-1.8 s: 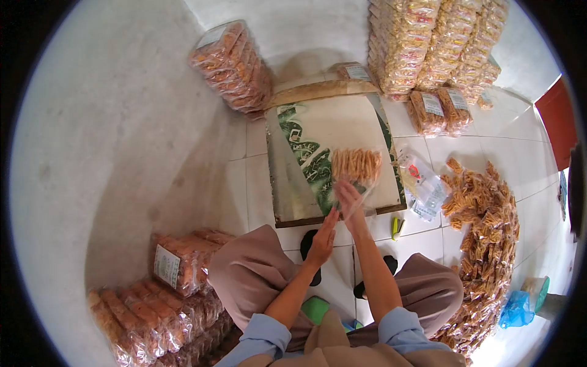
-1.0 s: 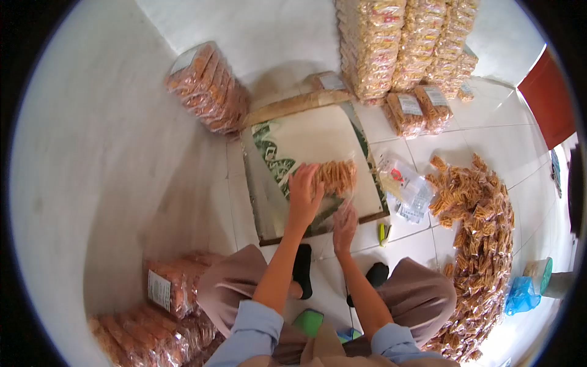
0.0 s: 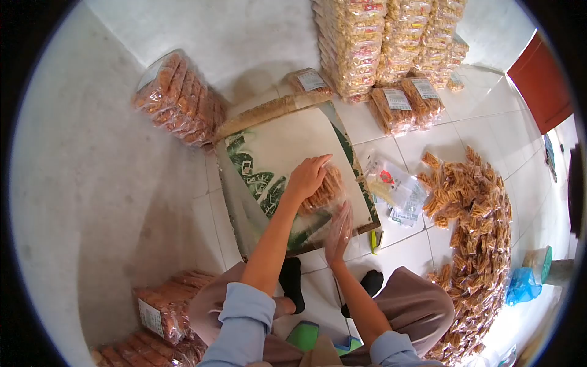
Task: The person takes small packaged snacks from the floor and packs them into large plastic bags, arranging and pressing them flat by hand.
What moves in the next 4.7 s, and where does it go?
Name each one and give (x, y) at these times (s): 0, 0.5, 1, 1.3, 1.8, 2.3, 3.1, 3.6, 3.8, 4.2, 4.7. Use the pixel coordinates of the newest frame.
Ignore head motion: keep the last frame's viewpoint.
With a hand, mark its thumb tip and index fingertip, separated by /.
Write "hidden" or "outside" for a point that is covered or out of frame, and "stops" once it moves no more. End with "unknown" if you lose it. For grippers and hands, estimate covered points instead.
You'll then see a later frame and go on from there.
bunch of small snack stick packets: hidden hidden hidden hidden hidden hidden (438, 219) (427, 227) (418, 222) stops
left hand: (323, 167)/(329, 157) (329, 165)/(335, 158) (315, 183)/(297, 170) (306, 166)/(284, 151) (314, 253)/(293, 242) (528, 281)/(536, 251) (430, 226)/(432, 216) (437, 209)/(433, 210) (426, 208)/(424, 206) stops
right hand: (338, 217)/(349, 201) (335, 201)/(345, 185) (328, 212)/(341, 190) (332, 241)/(332, 220) (362, 284)/(357, 275) unknown

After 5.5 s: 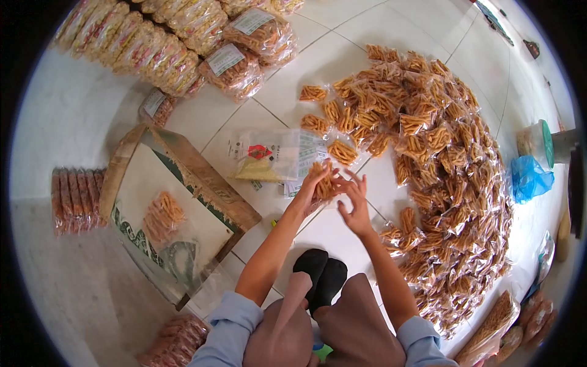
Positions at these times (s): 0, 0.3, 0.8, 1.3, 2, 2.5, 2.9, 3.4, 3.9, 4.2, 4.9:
bunch of small snack stick packets: (324, 183) (319, 179) (319, 187) outside (148, 361) (141, 328) (147, 327) (153, 306) (152, 298) (155, 297) (162, 319)
left hand: (324, 166)/(333, 162) (328, 173)/(321, 157) (328, 180)/(320, 161) outside outside (157, 344)/(105, 333) (163, 362)/(131, 300) (171, 319)/(136, 282) (156, 309)/(140, 282) (167, 307)/(140, 291) (172, 329)/(148, 321)
right hand: (338, 200)/(340, 189) (354, 164)/(361, 150) (358, 171)/(360, 161) (423, 358)/(470, 339) (153, 355)/(150, 329) (125, 299)/(129, 294) (149, 328)/(135, 306) (147, 317)/(143, 289) (146, 304)/(149, 279) (151, 307)/(152, 276) (164, 320)/(150, 302)

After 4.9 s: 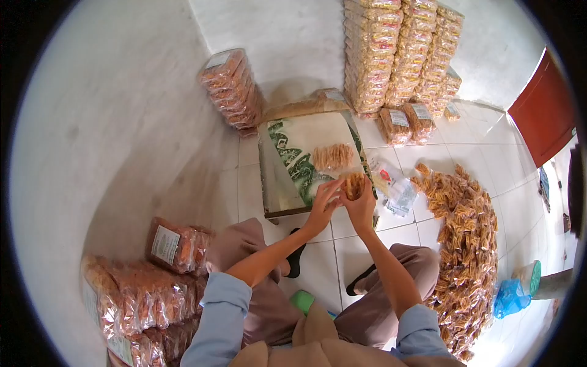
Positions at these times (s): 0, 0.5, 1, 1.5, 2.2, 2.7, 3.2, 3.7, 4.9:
large clear plastic bag of snack packets: (334, 166) (334, 166) (333, 167) (332, 168) (333, 168) (338, 156) (336, 159) (334, 158) (333, 149)
bunch of small snack stick packets: (354, 186) (348, 239) (336, 213) (329, 213) (327, 198) (331, 176) (328, 175) (325, 173) (327, 162)
left hand: (337, 201)/(342, 180) (326, 219)/(328, 196) (326, 205)/(330, 194) (319, 204)/(314, 187) (306, 175)/(307, 168) (315, 160)/(315, 157) (313, 167)/(314, 162) (318, 164)/(314, 154) (324, 161)/(313, 153)
right hand: (343, 191)/(363, 172) (340, 244)/(359, 229) (327, 213)/(341, 205) (324, 216)/(336, 201) (316, 200)/(333, 186) (322, 176)/(335, 161) (320, 183)/(333, 165) (322, 184)/(332, 164) (331, 165)/(337, 160)

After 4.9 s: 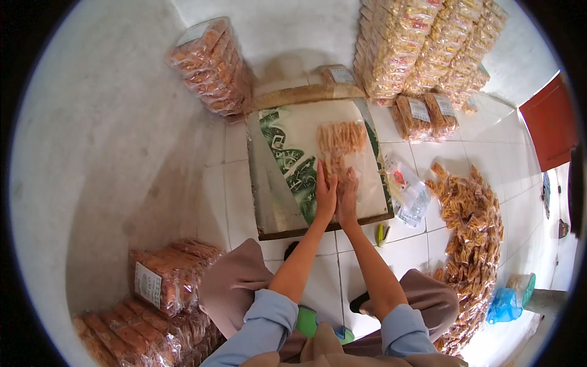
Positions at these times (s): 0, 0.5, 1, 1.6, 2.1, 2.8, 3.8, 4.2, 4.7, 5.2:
bunch of small snack stick packets: hidden hidden hidden hidden hidden (459, 271) (450, 258) (447, 262) (432, 254) (460, 257)
left hand: (335, 174)/(319, 160) (337, 175)/(322, 157) (325, 198)/(308, 185) (527, 289)/(539, 260) (462, 277)/(467, 262) (469, 253)/(465, 263) (454, 242)/(449, 255) (455, 252)/(448, 263) (440, 248)/(434, 249) (462, 247)/(458, 250)
right hand: (343, 178)/(349, 168) (334, 186)/(353, 173) (341, 225)/(355, 205) (519, 317)/(524, 310) (454, 289)/(456, 285) (464, 273)/(464, 271) (456, 272)/(463, 264) (449, 269)/(453, 259) (425, 277)/(435, 271) (465, 272)/(466, 266)

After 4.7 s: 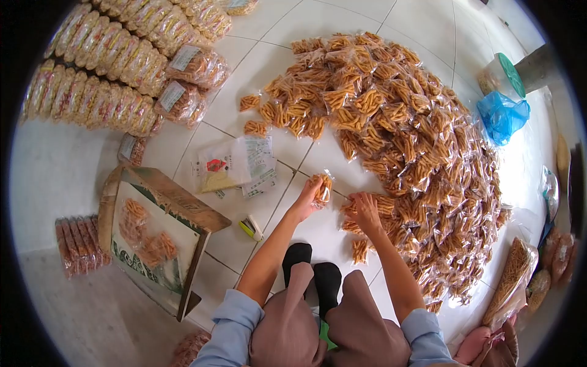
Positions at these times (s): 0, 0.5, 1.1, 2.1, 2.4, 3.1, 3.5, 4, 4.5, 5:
bunch of small snack stick packets: (322, 189) (336, 175) (370, 201) (120, 290) (128, 293) (137, 297) (145, 289) (147, 292) (169, 284) (197, 293)
left hand: (320, 176)/(323, 177) (329, 159)/(336, 161) (352, 188)/(319, 130) (119, 295)/(112, 274) (116, 304)/(114, 278) (125, 289)/(125, 271) (123, 288)/(130, 268) (127, 298)/(133, 276) (168, 297)/(135, 282) (167, 278)/(151, 269)
right hand: (348, 212)/(352, 196) (363, 188)/(350, 183) (396, 213)/(395, 176) (121, 305)/(108, 279) (137, 304)/(121, 275) (147, 312)/(116, 295) (157, 304)/(132, 278) (159, 300)/(135, 278) (176, 294)/(164, 274) (204, 300)/(192, 279)

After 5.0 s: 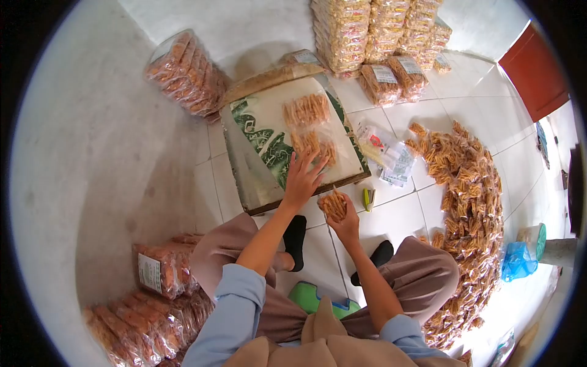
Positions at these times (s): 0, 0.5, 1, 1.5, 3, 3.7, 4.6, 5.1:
bunch of small snack stick packets: (333, 206) (332, 184) (333, 171) (330, 176) (326, 157) (329, 160) (336, 156) (334, 152)
left hand: (321, 174)/(327, 156) (327, 170)/(333, 159) (316, 171)/(319, 147) (305, 168)/(287, 154) (312, 165)/(304, 148) (320, 169)/(298, 141) (319, 160)/(307, 142) (331, 158)/(338, 146)
right hand: (330, 215)/(344, 193) (325, 195)/(342, 174) (326, 179)/(346, 163) (324, 182)/(343, 168) (322, 165)/(336, 151) (330, 163)/(338, 151) (327, 162)/(347, 148) (324, 160)/(339, 144)

